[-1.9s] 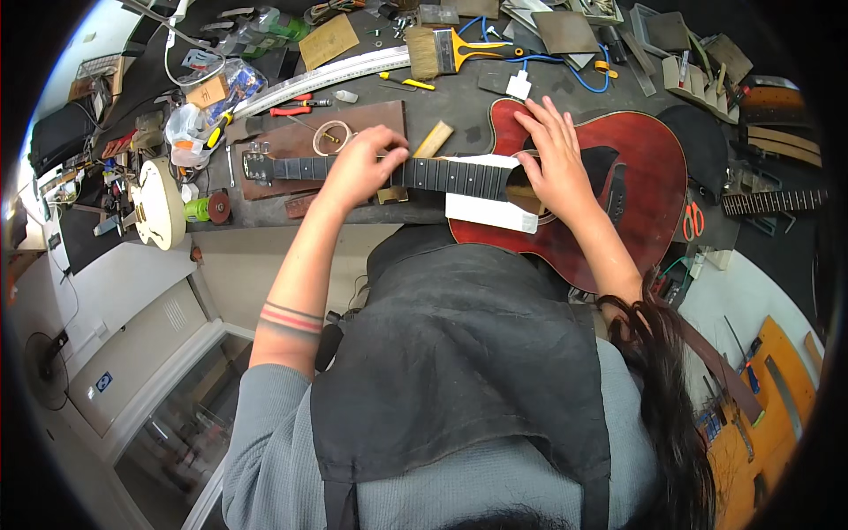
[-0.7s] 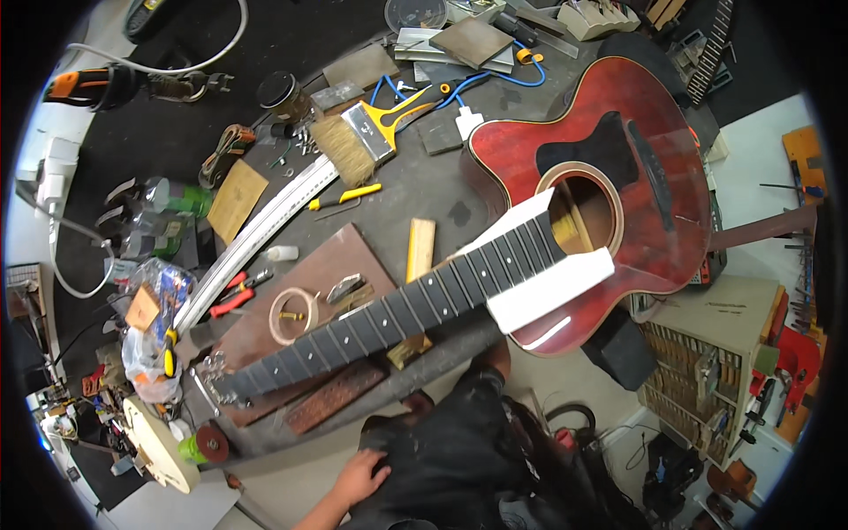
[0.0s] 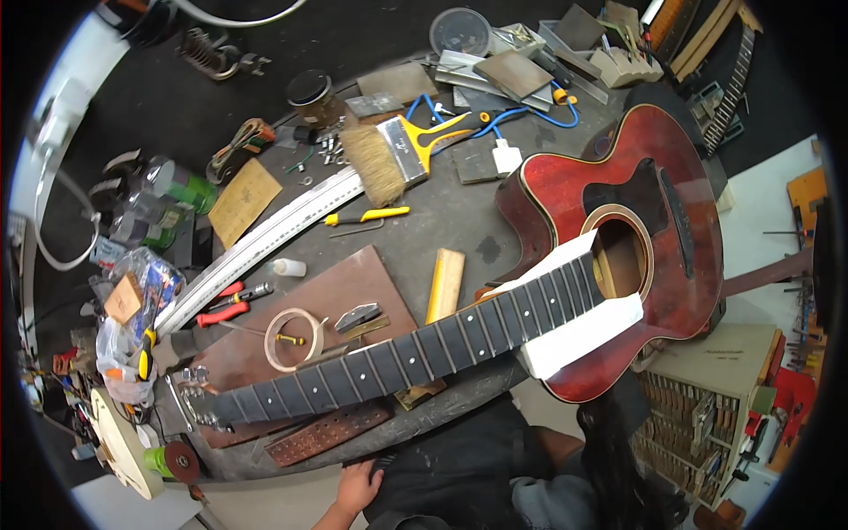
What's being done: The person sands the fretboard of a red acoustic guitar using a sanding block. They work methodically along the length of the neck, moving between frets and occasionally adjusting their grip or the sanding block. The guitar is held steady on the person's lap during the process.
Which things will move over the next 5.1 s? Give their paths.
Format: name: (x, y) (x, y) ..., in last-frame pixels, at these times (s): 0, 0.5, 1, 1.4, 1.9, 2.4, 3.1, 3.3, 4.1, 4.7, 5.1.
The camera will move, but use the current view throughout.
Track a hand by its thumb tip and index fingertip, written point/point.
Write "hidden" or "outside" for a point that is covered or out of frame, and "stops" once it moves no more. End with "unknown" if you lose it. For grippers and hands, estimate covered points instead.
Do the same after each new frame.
red acoustic guitar: (586, 281) (586, 281) (577, 245) (608, 292) (582, 308) (581, 291) (592, 325) (577, 296) (576, 286) (577, 281) (588, 310)
wooden sanding block: (445, 286) (445, 286) (445, 286) (445, 286) (445, 286) (445, 286) (445, 286) (445, 286) (440, 302) (492, 471) (506, 453)
left hand: (381, 476)/(374, 459) (369, 400)/(369, 332) (340, 365)/(342, 298) (435, 497)/(415, 452) (501, 483)/(483, 471) (526, 470)/(502, 462) (526, 476)/(502, 455) (532, 491)/(495, 451) (440, 341)/(406, 305) (488, 498)/(493, 450) (521, 485)/(492, 427)
right hand: (525, 428)/(526, 423) (544, 336)/(538, 328) (653, 335)/(601, 294) (686, 347)/(644, 316) (665, 340)/(639, 322) (665, 312)/(643, 287) (640, 309)/(675, 274) (666, 255)/(696, 209) (662, 204)/(678, 165) (659, 200)/(677, 162) (669, 218)/(685, 180)

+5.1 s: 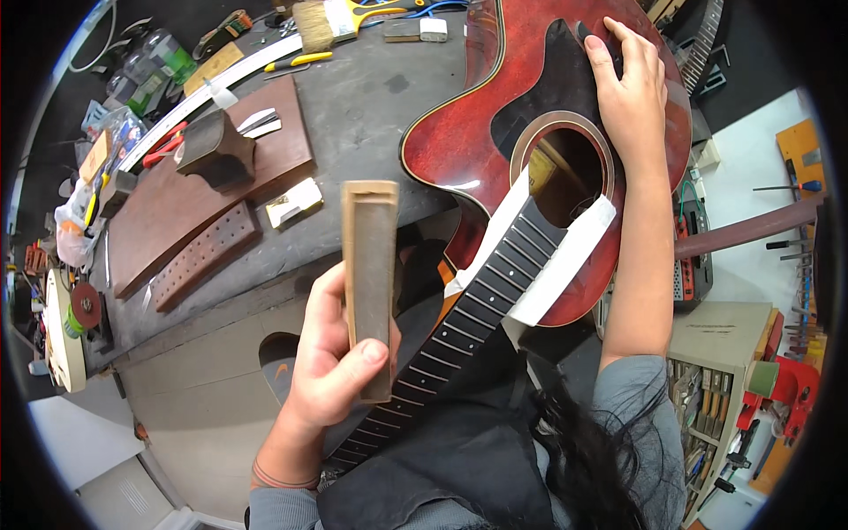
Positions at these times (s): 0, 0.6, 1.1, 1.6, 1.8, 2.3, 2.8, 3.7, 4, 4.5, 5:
red acoustic guitar: (541, 221) (531, 229) (508, 223) (498, 220) (489, 222) (495, 218) (501, 222) (495, 222) (496, 225) (499, 218) (502, 217)
wooden sanding block: (371, 290) (482, 243) (492, 227) (488, 202) (462, 251) (494, 189) (483, 241) (476, 242) (455, 285) (490, 216) (501, 196)
left hand: (380, 343)/(362, 253) (461, 298)/(465, 215) (463, 273)/(488, 187) (460, 255)/(480, 169) (438, 299)/(453, 225) (469, 237)/(490, 148) (453, 285)/(482, 207) (442, 293)/(466, 216) (428, 316)/(446, 244) (455, 275)/(478, 195) (472, 247)/(496, 160)

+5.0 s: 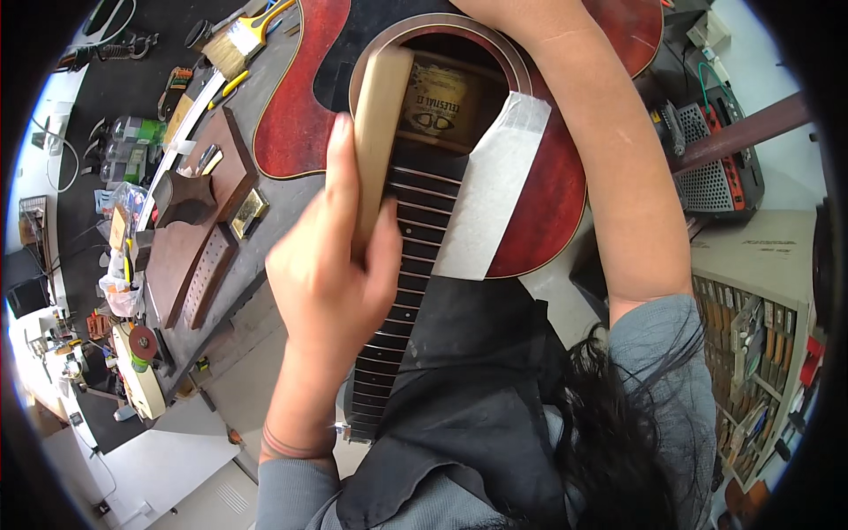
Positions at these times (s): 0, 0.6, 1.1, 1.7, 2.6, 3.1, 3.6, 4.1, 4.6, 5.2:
red acoustic guitar: (428, 162) (424, 166) (415, 168) (423, 168) (438, 161) (440, 161) (426, 169) (440, 162) (451, 159) (473, 147)
wooden sanding block: (376, 150) (357, 231) (366, 146) (356, 260) (390, 134) (380, 184) (358, 265) (381, 176) (364, 324) (360, 358)
left hand: (379, 210)/(342, 119) (364, 278)/(325, 211) (370, 201)/(332, 113) (367, 289)/(331, 226) (383, 214)/(345, 125) (377, 245)/(341, 160) (366, 284)/(329, 215) (376, 246)/(340, 165) (368, 359)/(334, 318) (368, 387)/(340, 358)

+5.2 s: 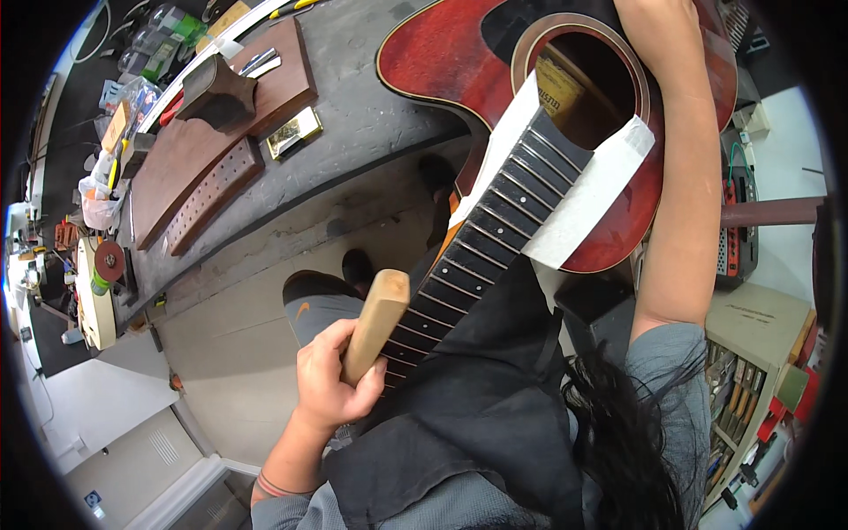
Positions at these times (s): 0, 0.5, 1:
wooden sanding block: (375, 326) (362, 296) (407, 245)
left hand: (375, 361)/(354, 322) (358, 335)/(352, 258) (393, 281)/(395, 206)

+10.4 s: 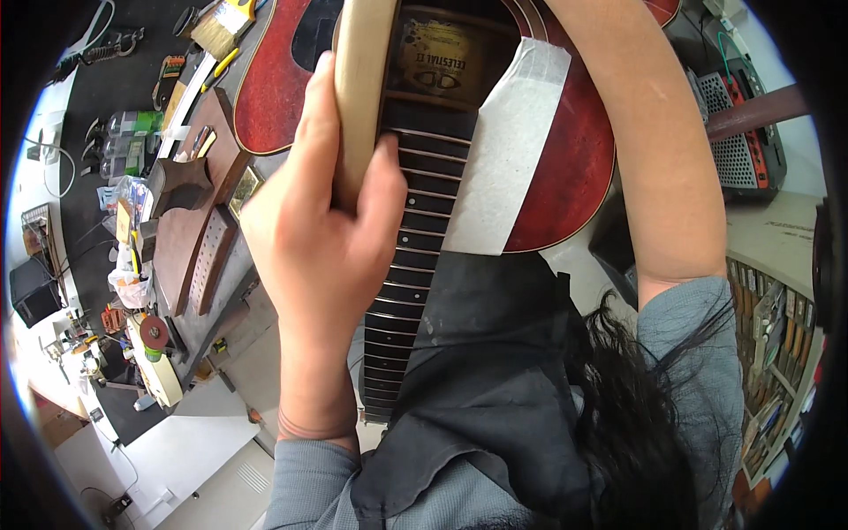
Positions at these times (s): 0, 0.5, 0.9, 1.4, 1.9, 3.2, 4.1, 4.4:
red acoustic guitar: hidden hidden hidden (502, 107) (546, 100) (393, 90) (433, 127) (432, 126)
wooden sanding block: (363, 87) (347, 181) (234, 127) (246, 282) (321, 294) (310, 276) (356, 281) (356, 267)
left hand: (381, 150)/(325, 62) (363, 228)/(315, 154) (258, 142)/(203, 90) (246, 334)/(255, 236) (307, 325)/(339, 247) (286, 299)/(336, 230) (377, 315)/(330, 245) (379, 296)/(318, 226)

